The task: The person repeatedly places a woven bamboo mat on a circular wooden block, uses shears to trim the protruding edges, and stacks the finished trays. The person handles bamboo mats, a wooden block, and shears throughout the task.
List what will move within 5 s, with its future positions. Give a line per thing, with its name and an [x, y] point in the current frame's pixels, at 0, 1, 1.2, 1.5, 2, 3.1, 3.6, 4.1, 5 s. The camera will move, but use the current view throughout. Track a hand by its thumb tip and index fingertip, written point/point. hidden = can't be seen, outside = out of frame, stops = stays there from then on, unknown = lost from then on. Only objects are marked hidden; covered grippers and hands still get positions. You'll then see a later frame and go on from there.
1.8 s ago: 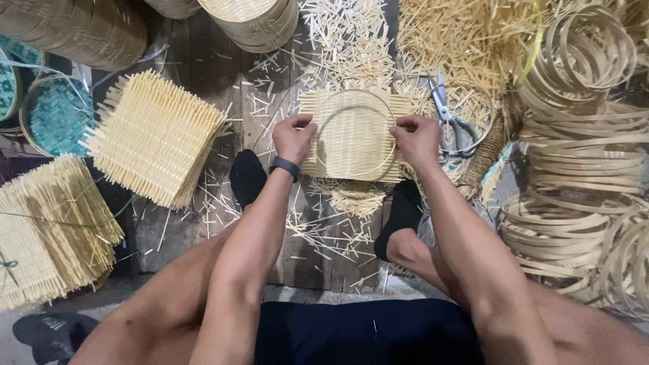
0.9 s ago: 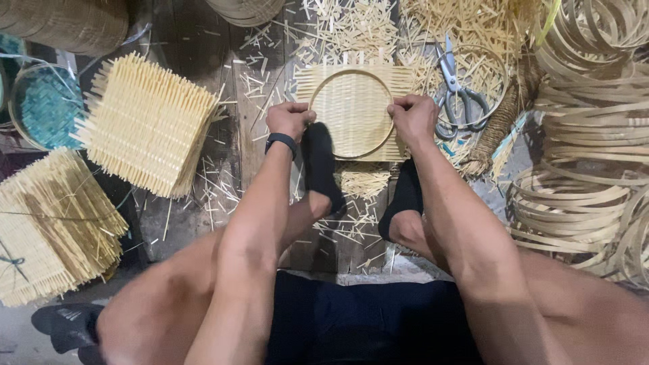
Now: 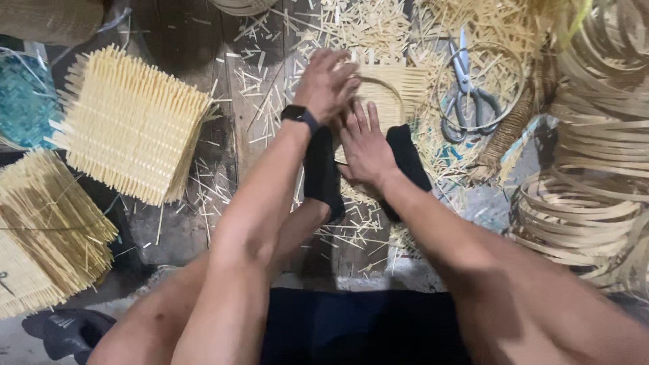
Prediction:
woven bamboo mat: [377, 103] [361, 123] [369, 111] [395, 147] [397, 136] [349, 94] [363, 86] [371, 88] [358, 82]
thin bamboo hoop: [367, 114] [359, 123] [370, 107] [366, 132] [359, 123] [369, 128] [367, 127] [371, 127] [364, 124]
large metal shears: [465, 89] [465, 89] [465, 89] [465, 89] [465, 89] [426, 117] [430, 114] [417, 109] [426, 108]
thin bamboo hoop: [481, 88] [481, 88] [481, 88] [485, 104] outside hidden hidden hidden hidden
left hand: [355, 84]/[355, 69] [361, 86]/[354, 82] [362, 100]/[356, 72] [338, 171]/[361, 148] [379, 143]/[354, 101] [379, 162]/[377, 114] [383, 146]/[354, 101] [388, 154]/[374, 104] [373, 154]/[363, 101]
right hand: [345, 168]/[348, 117] [424, 42]/[417, 54] [511, 107]/[521, 105] [483, 161]/[487, 142] [607, 95]/[630, 75] [433, 129]/[451, 121] [434, 131]/[457, 114] [430, 128]/[456, 117] [432, 126]/[449, 122]

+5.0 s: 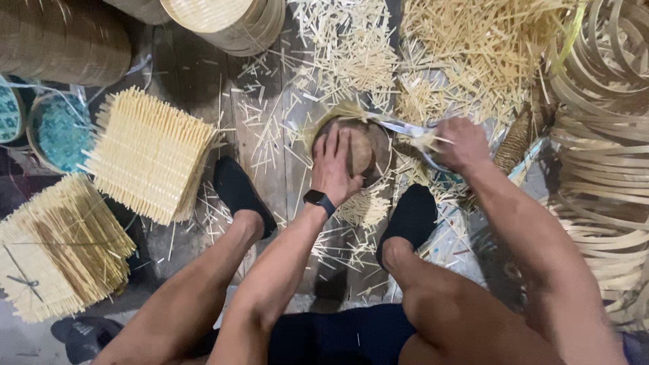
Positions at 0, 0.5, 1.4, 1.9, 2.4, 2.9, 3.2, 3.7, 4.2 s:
thin bamboo hoop: [351, 150] [353, 152] [352, 156] [355, 160] [352, 160] [363, 166] [366, 164] [366, 163] [369, 147]
round wooden block: [352, 149] [355, 151] [355, 157] [357, 160] [355, 162] [363, 169] [366, 168] [365, 165] [369, 146]
large metal shears: [417, 132] [415, 133] [415, 133] [410, 129] [418, 132] [466, 112] stops
left hand: [361, 178]/[347, 129] [367, 173]/[340, 125] [363, 187]/[365, 136] [358, 200]/[376, 150] [355, 197]/[367, 147] [353, 130]/[351, 123] [358, 125]/[353, 120] [330, 159]/[323, 158] [347, 179]/[352, 178]
right hand: [422, 149]/[441, 145] [421, 147]/[444, 134] [430, 144]/[449, 136] [429, 144]/[441, 143] [429, 143]/[446, 144] [406, 157]/[408, 153] [400, 150]/[405, 151] [400, 173]/[404, 180] [396, 173]/[396, 178]

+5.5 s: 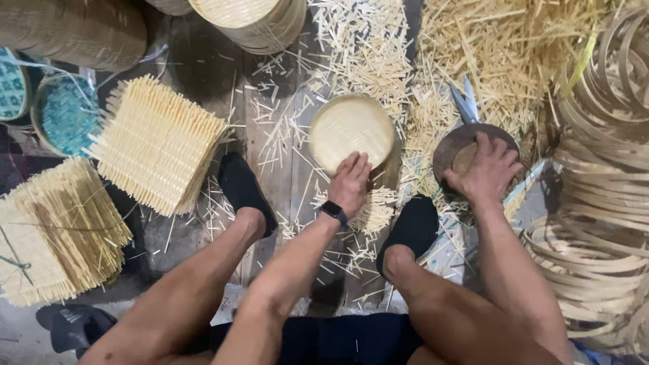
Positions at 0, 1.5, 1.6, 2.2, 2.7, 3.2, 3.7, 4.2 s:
woven bamboo mat: [352, 134] outside stops
round wooden block: [473, 159] [363, 150] [362, 152] hidden hidden hidden hidden hidden
woven bamboo mat: [154, 142] [154, 142] [154, 142] [320, 144] [369, 158] [370, 167] stops
left hand: [361, 180]/[369, 161] [271, 140]/[264, 131] [203, 145]/[175, 118] [341, 187]/[351, 176] [331, 157]/[325, 151] [313, 158]/[290, 143] [332, 125]/[333, 117] [325, 136]/[345, 148]
right hand: [449, 176]/[481, 135] [394, 153]/[393, 161] [402, 164]/[398, 165] [420, 149]/[397, 153] [406, 162]/[420, 155] [607, 107]/outside [577, 125]/[555, 140] [483, 130]/[457, 147]

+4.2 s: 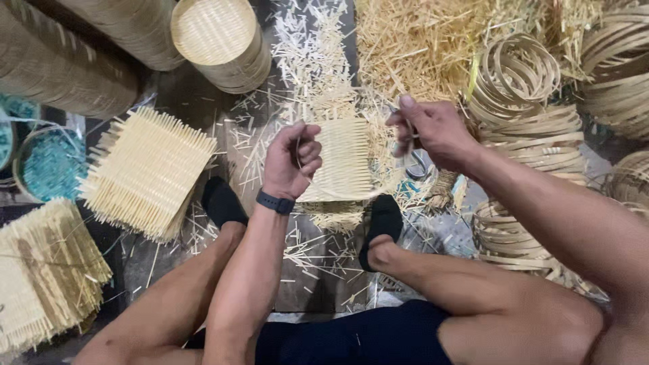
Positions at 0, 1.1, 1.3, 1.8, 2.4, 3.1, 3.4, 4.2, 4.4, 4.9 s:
woven bamboo mat: [337, 159] [337, 159] [337, 159] [337, 159] [337, 159] [357, 155] [359, 155] [352, 151] [340, 168] [342, 172]
thin bamboo hoop: [350, 162] [342, 166] [340, 165] [339, 167] [337, 167] [349, 164] [350, 164] [345, 165] [340, 167] [337, 165]
left hand: [298, 125]/[314, 132] [304, 158]/[302, 149] [304, 163]/[301, 152] [304, 163]/[300, 160] [304, 166]/[300, 164] [339, 137]/[339, 133] [339, 138]/[339, 134] [335, 138]/[335, 134] [337, 137]/[337, 136] [343, 155]/[346, 128]
right hand: [405, 102]/[393, 122] [376, 157]/[380, 152] [374, 158]/[379, 154] [374, 158]/[378, 156] [374, 161]/[376, 160] [324, 211]/[323, 177] [324, 212]/[322, 178] [329, 202]/[331, 178] [341, 130]/[349, 132] [365, 120]/[365, 128]

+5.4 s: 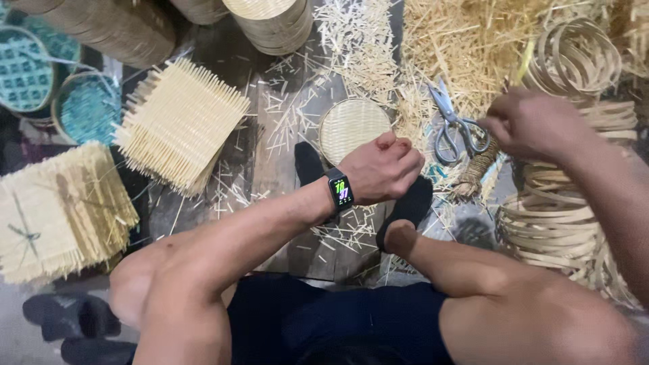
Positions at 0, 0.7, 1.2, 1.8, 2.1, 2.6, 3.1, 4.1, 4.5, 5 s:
round wooden block: hidden hidden [362, 125] [382, 124] [378, 129] [378, 130] [377, 132] [379, 132] [372, 135] [372, 132]
large metal shears: [451, 120] [451, 120] [451, 120] [451, 120] [451, 120] [452, 140] [426, 140] [415, 122] stops
woven bamboo mat: [355, 132] [366, 131] [365, 151] [356, 131] [378, 95] [381, 95] [381, 97] [358, 110] [363, 102] [381, 103]
thin bamboo hoop: [356, 134] [366, 131] [363, 126] [384, 121] [378, 125] [379, 126] [379, 127] [380, 128] [374, 130] [374, 127]
left hand: [404, 177]/[414, 158] [345, 109]/[328, 114] [316, 123]/[322, 129] [320, 115]/[312, 113] [389, 140]/[360, 116] [394, 152]/[373, 110] [392, 152]/[375, 112] [380, 160]/[378, 115] [365, 162]/[384, 120] [373, 160]/[372, 112]
right hand: [478, 123]/[490, 119] [394, 139]/[400, 135] [422, 123]/[408, 130] [358, 142]/[366, 108] [420, 114]/[432, 101] [444, 158]/[462, 161] [434, 159]/[444, 152] [438, 134]/[444, 128] [430, 138]/[442, 131] [423, 136]/[438, 124]

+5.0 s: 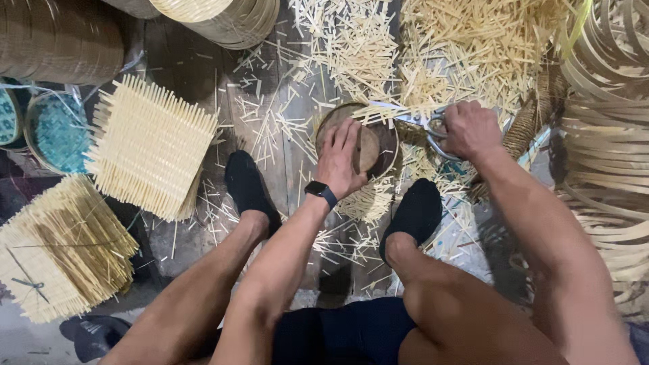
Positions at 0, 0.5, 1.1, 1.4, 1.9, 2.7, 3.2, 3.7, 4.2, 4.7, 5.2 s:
round wooden block: [359, 144] [358, 144] [355, 144] [357, 151] [356, 149] [378, 159] [380, 159] [377, 151] [380, 154] [379, 155] [469, 130]
large metal shears: [421, 120] [413, 118] [421, 120] [405, 124] [463, 91] [484, 99] stops
woven bamboo mat: [365, 112] [350, 103] hidden hidden hidden hidden hidden hidden hidden [354, 136] [339, 146]
thin bamboo hoop: [358, 143] [357, 143] [354, 144] [356, 151] [355, 149] [377, 159] [379, 159] [377, 153] [379, 156] [370, 152] [339, 146]
left hand: [364, 176]/[357, 121] [371, 175]/[356, 122] [368, 172]/[349, 121] [359, 182]/[370, 132] [364, 174]/[354, 121] [354, 133]/[351, 121] [346, 170]/[351, 176] [345, 168]/[346, 167] [341, 132]/[345, 134] [339, 152]/[344, 140] [323, 134]/[304, 127]
right hand: [427, 134]/[447, 116] [422, 137]/[453, 116] [431, 133]/[450, 129] [430, 134]/[439, 118] [455, 123]/[484, 115] [406, 131]/[410, 128] [415, 173]/[413, 173] [412, 166]/[411, 169] [413, 172]/[410, 174] [367, 171]/[399, 128] [448, 141]/[489, 99]

